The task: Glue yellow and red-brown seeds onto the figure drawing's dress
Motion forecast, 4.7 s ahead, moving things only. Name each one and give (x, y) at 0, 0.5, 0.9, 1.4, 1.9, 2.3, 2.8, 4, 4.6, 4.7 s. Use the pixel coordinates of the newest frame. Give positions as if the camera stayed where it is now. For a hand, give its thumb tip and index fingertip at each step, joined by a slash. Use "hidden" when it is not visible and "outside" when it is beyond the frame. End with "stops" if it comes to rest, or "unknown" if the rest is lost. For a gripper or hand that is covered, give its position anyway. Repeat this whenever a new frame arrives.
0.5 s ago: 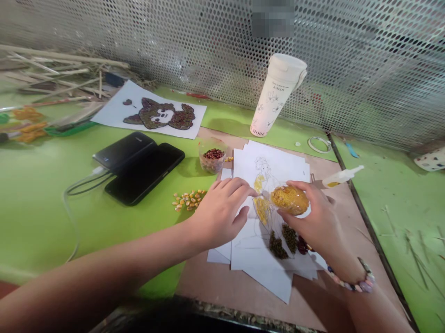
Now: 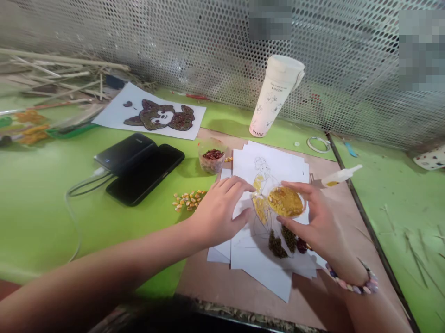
clear plastic cup of yellow seeds: (286, 202) (281, 205) (279, 208) (272, 203) (262, 199) (260, 197) (260, 196) (253, 180) stops
left hand: (247, 206)/(253, 193) (262, 224)/(267, 183) (272, 228)/(280, 187) (270, 219)/(276, 186) (265, 216)/(268, 188) (264, 216)/(267, 186) (262, 215)/(265, 183) (253, 195)/(250, 168) stops
right hand: (278, 211)/(286, 186) (277, 219)/(278, 186) (280, 224)/(278, 186) (299, 222)/(292, 206) (272, 209)/(269, 217) (269, 209)/(267, 216) (273, 199)/(271, 208) (293, 182)/(286, 182) (268, 176)/(264, 180) (273, 171)/(272, 175)

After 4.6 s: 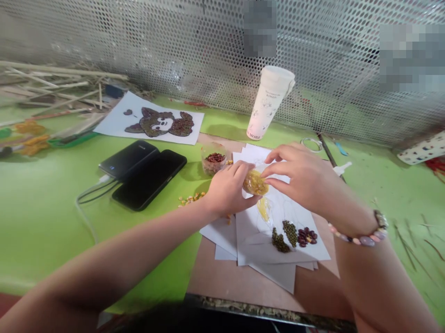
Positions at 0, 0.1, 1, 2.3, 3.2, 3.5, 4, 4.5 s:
clear plastic cup of yellow seeds: (256, 182) (256, 180) (258, 183) (258, 183) (255, 179) (255, 179) (255, 179) (249, 175)
left hand: (258, 193)/(254, 169) (257, 191)/(254, 168) (261, 194)/(258, 169) (265, 196)/(256, 168) (260, 192)/(254, 165) (261, 192)/(254, 166) (261, 192)/(254, 167) (248, 178)/(248, 165)
right hand: (269, 175)/(266, 179) (274, 170)/(273, 174) (270, 176)/(266, 183) (270, 172)/(267, 178) (267, 175)/(265, 179) (263, 178)/(262, 183) (266, 176)/(267, 183) (245, 191)/(244, 201)

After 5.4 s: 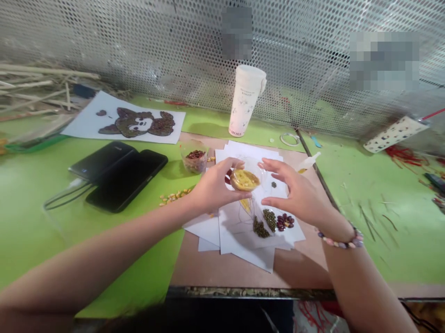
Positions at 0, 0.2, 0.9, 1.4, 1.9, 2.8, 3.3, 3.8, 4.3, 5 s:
clear plastic cup of yellow seeds: (245, 179) (247, 183) (314, 179) (285, 178) (267, 179) hidden hidden (304, 183) stops
clear plastic cup of red-brown beans: (195, 157) (195, 157) (194, 155) (193, 156) (192, 157) (193, 158) (194, 158) (213, 180) (221, 193) (222, 198)
left hand: (249, 193)/(243, 168) (253, 199)/(248, 173) (202, 170)/(178, 136) (199, 168)/(187, 147) (198, 169)/(182, 144) (200, 169)/(188, 149) (202, 166)/(190, 148) (218, 200)/(216, 167) (222, 207)/(217, 171) (221, 209)/(217, 178)
right hand: (260, 199)/(261, 161) (253, 203)/(254, 163) (313, 184)/(319, 171) (286, 186)/(288, 165) (262, 186)/(264, 167) unknown

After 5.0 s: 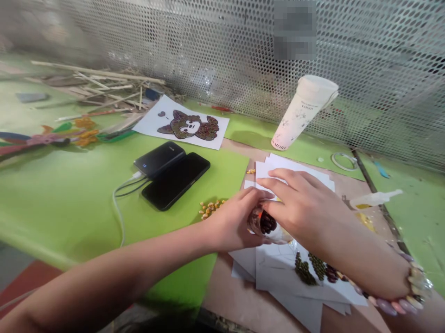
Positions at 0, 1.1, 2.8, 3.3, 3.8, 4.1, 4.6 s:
clear plastic cup of red-brown beans: (268, 223) (256, 190) (253, 191) (253, 191) (259, 198) (262, 206) (263, 208)
left hand: (273, 242)/(271, 203) (265, 208)/(259, 179) (258, 206)/(259, 178) (262, 204)/(258, 179) (263, 215)/(258, 183) (268, 226)/(263, 189) (265, 231)/(262, 190)
right hand: (274, 203)/(267, 207) (304, 206)/(300, 211) (289, 209)/(288, 211) (289, 209)/(288, 212) (324, 212)/(327, 214) (284, 200)/(274, 205) (281, 197)/(278, 205)

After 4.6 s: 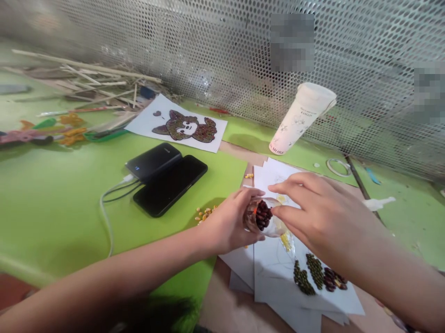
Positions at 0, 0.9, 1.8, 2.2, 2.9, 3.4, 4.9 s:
clear plastic cup of red-brown beans: (263, 216) (262, 218) (261, 218) (265, 218) (263, 216) (260, 219) (255, 205)
single red-brown bean: hidden hidden hidden (277, 211) hidden hidden (285, 217)
left hand: (265, 241)/(263, 198) (263, 237)/(263, 200) (263, 238)/(264, 202) (261, 239)/(262, 202) (262, 237)/(261, 199) (261, 238)/(263, 200) (260, 222)/(261, 192)
right hand: (283, 207)/(280, 215) (279, 209)/(269, 213) (282, 212)/(274, 216) (281, 208)/(281, 214) (277, 212)/(273, 217) (279, 211)/(271, 219) (287, 218)/(287, 219)

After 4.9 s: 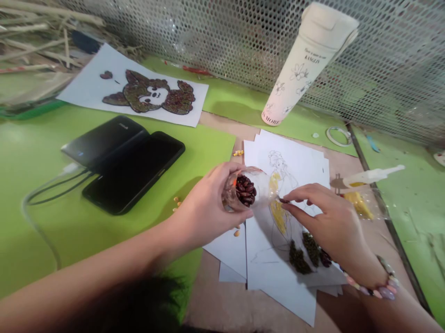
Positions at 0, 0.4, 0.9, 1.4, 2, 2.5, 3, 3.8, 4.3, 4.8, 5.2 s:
clear plastic cup of red-brown beans: (245, 191) (245, 173) (255, 161) (246, 158) (245, 160) stops
single red-brown bean: (282, 201) (291, 200) (310, 206) (305, 205) (294, 205) (295, 203) (293, 205) hidden hidden hidden hidden
left hand: (251, 211)/(252, 174) (251, 195)/(248, 161) (259, 187)/(253, 154) (252, 181)/(240, 152) (288, 193)/(284, 178) (291, 204)/(285, 201) (288, 203)/(284, 204) (272, 198)/(274, 204) (272, 200)/(272, 206) (272, 204)/(275, 207) (274, 203)/(276, 206)
right hand: (285, 202)/(285, 204) (295, 201)/(296, 201) (312, 209)/(314, 211) (312, 208)/(308, 212) (302, 207)/(299, 209) (297, 208)/(301, 209) (320, 209)/(321, 206) (358, 209)/(354, 209) stops

